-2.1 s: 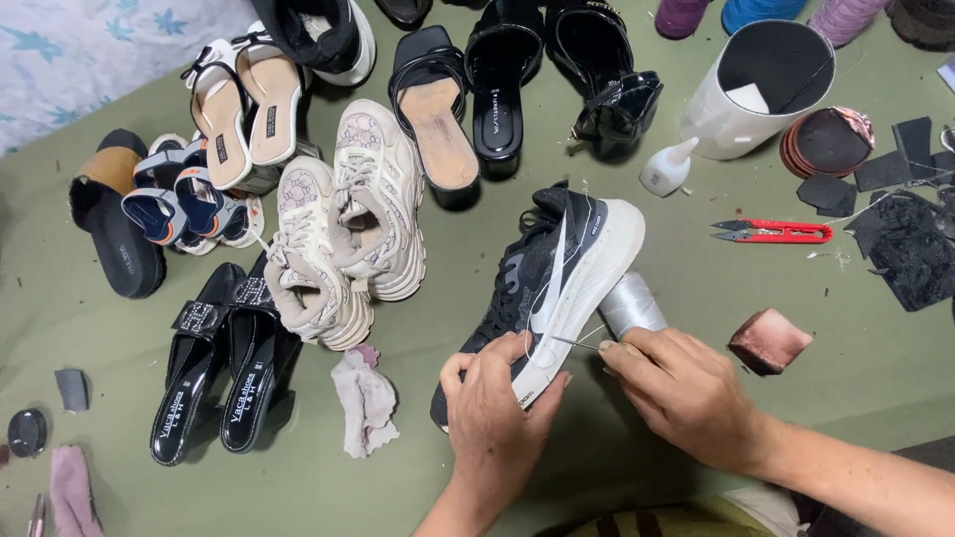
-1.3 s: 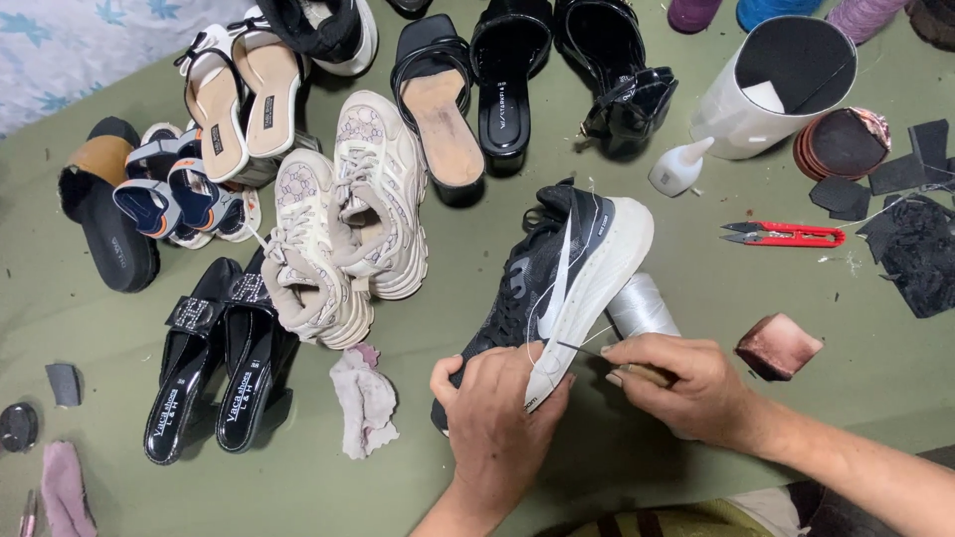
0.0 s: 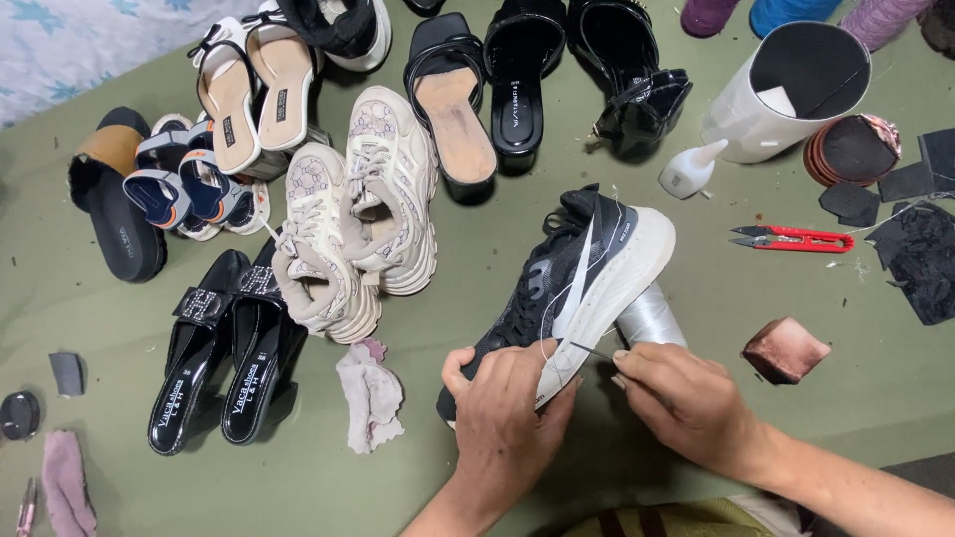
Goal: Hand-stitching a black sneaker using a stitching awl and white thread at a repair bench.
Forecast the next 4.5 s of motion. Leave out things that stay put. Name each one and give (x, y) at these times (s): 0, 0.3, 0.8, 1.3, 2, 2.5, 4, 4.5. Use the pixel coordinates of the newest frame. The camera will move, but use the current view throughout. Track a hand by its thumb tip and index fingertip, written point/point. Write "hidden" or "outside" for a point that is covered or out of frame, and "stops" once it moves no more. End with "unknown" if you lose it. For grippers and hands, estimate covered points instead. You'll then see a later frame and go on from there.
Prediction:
black sneaker with white sole: (567, 295) (568, 294) (565, 294) (564, 295) (567, 296) (568, 297) (573, 300) (573, 315)
left hand: (566, 375)/(554, 352) (569, 376)/(553, 351) (564, 372)/(551, 341) (566, 374)/(551, 348) (575, 380)/(556, 356) (575, 377)/(556, 357) (587, 384)/(555, 356) (543, 332)/(544, 334)
right hand: (626, 382)/(621, 362) (632, 381)/(622, 365) (637, 389)/(631, 365) (638, 383)/(628, 359) (656, 383)/(636, 368) (633, 379)/(627, 360) (610, 378)/(590, 362) (618, 385)/(590, 359)

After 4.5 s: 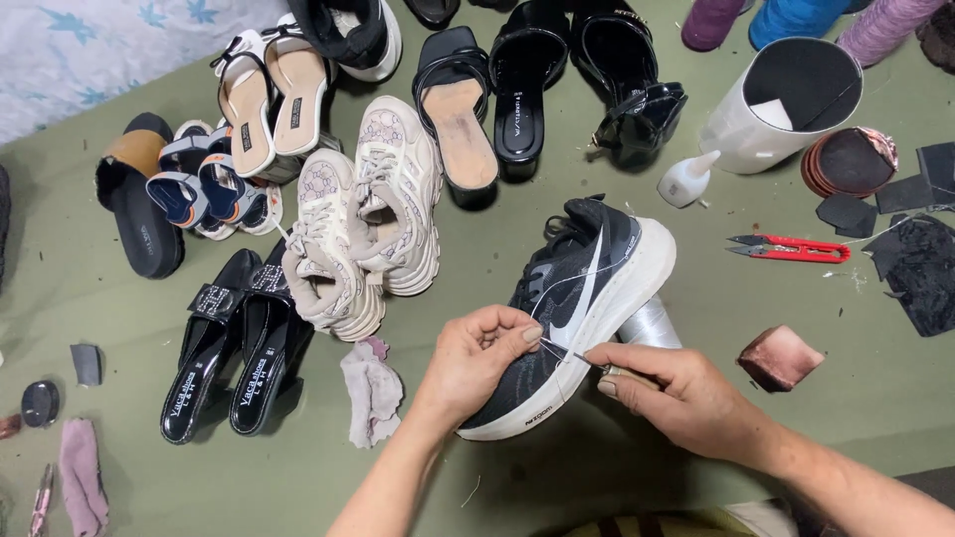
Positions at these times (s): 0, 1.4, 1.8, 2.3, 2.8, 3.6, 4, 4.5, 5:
left hand: (538, 332)/(539, 334) (536, 319)/(537, 315) (539, 317)/(542, 315) (549, 314)/(550, 310) (529, 320)/(530, 317) (538, 317)/(535, 310) (546, 316)/(544, 306) (554, 314)/(545, 288) (537, 321)/(530, 305)

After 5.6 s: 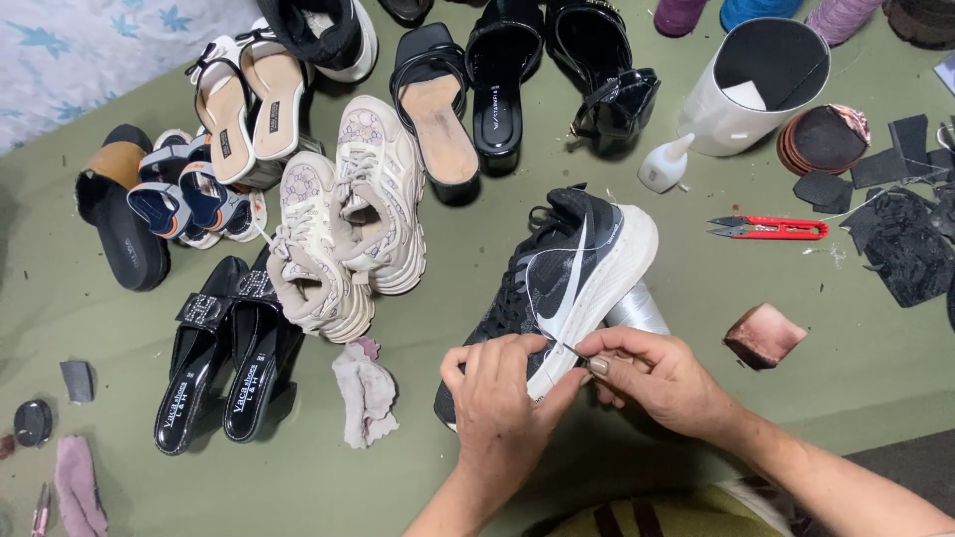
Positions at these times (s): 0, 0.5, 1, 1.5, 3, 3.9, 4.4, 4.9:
white thread strand: (530, 298) (530, 298) (530, 298) (530, 298) (538, 328) (534, 327) (533, 320) (532, 281)
left hand: (580, 367)/(540, 348) (577, 367)/(546, 350) (577, 366)/(548, 350) (583, 380)/(542, 347) (534, 326)/(542, 317) (518, 334)/(529, 331) (518, 321)/(526, 323) (518, 304)/(540, 291)

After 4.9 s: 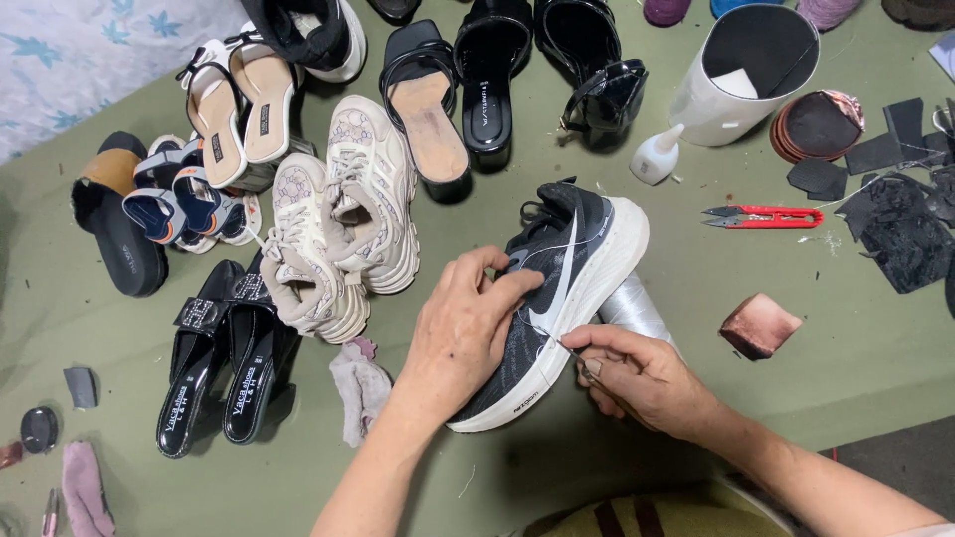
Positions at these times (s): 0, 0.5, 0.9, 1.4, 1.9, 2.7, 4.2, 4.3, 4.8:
black sneaker with white sole: (554, 300) (546, 294) (530, 296) (529, 308) (537, 294) (526, 312) (544, 296) stops
white thread strand: (525, 276) (515, 287) (512, 292) (521, 327) (538, 312) (528, 317) (526, 304) (526, 304) (528, 318)
left hand: (512, 299)/(533, 285) (579, 368)/(530, 334) (566, 364)/(528, 344) (569, 364)/(526, 363) (565, 363)/(524, 346) (567, 367)/(526, 346) (573, 377)/(527, 320) (543, 356)/(530, 319) (521, 324)/(528, 323)
right hand: (596, 367)/(572, 342) (592, 368)/(567, 346) (616, 315)/(540, 309) (549, 304)/(547, 318) (575, 303)/(591, 313) (556, 291)/(548, 300) (589, 366)/(580, 360) (589, 368)/(579, 354) (590, 363)/(569, 348)

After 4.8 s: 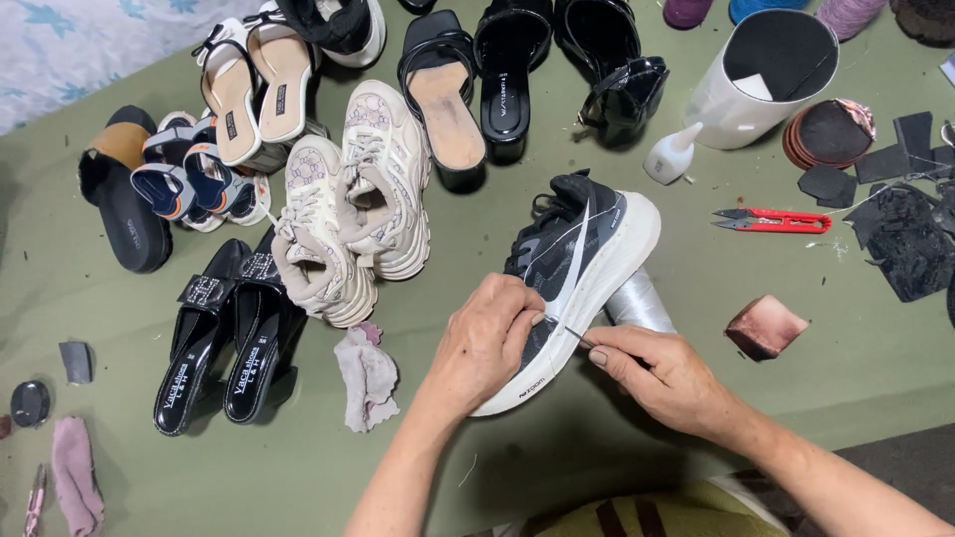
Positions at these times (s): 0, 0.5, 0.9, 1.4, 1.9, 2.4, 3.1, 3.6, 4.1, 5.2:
left hand: (531, 313)/(538, 313) (534, 311)/(543, 308) (526, 304)/(539, 301) (518, 307)/(533, 302) (512, 307)/(524, 302) (510, 308)/(522, 305) (572, 396)/(522, 334) (553, 328)/(531, 298) (560, 332)/(538, 321) (535, 331)/(536, 299)

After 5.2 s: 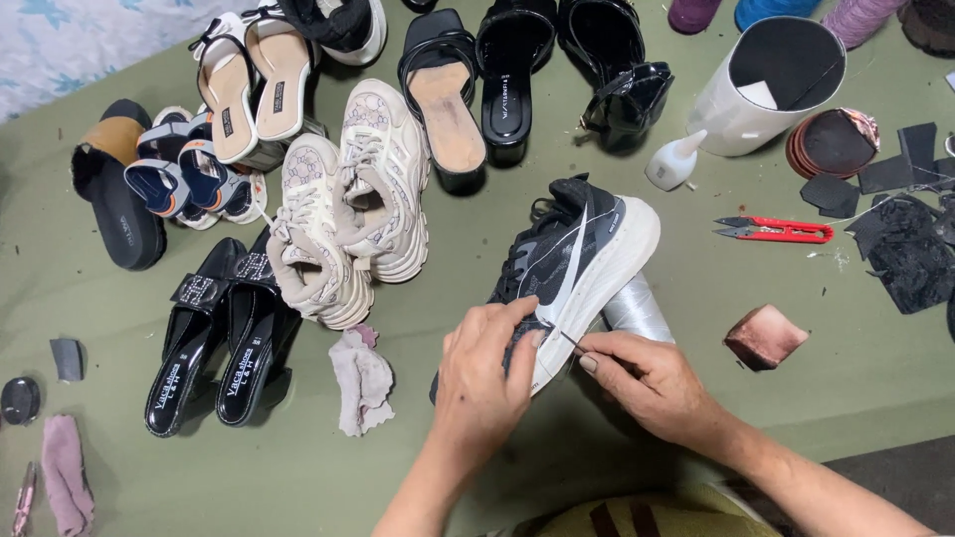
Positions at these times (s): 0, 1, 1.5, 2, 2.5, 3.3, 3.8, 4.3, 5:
black sneaker with white sole: (558, 289) (555, 294) (555, 295) (554, 296) (554, 294) (554, 293) (551, 296) (540, 293) (537, 288)
white thread strand: (539, 312) (533, 312) (533, 310) (533, 316) (538, 314) (545, 320) (521, 297) (514, 308) (523, 314)
left hand: (532, 338)/(533, 305) (520, 315)/(533, 308) (520, 314)/(534, 309) (520, 326)/(536, 319) (584, 351)/(533, 325) (539, 333)/(540, 339) (586, 395)/(530, 349) (555, 367)/(525, 348) (556, 367)/(525, 347)
right hand: (589, 363)/(569, 349) (585, 362)/(568, 351) (585, 362)/(570, 351) (585, 363)/(570, 349) (586, 361)/(568, 346) (582, 365)/(570, 346) (581, 366)/(573, 347) (579, 309)/(541, 317) (578, 324)/(555, 334)

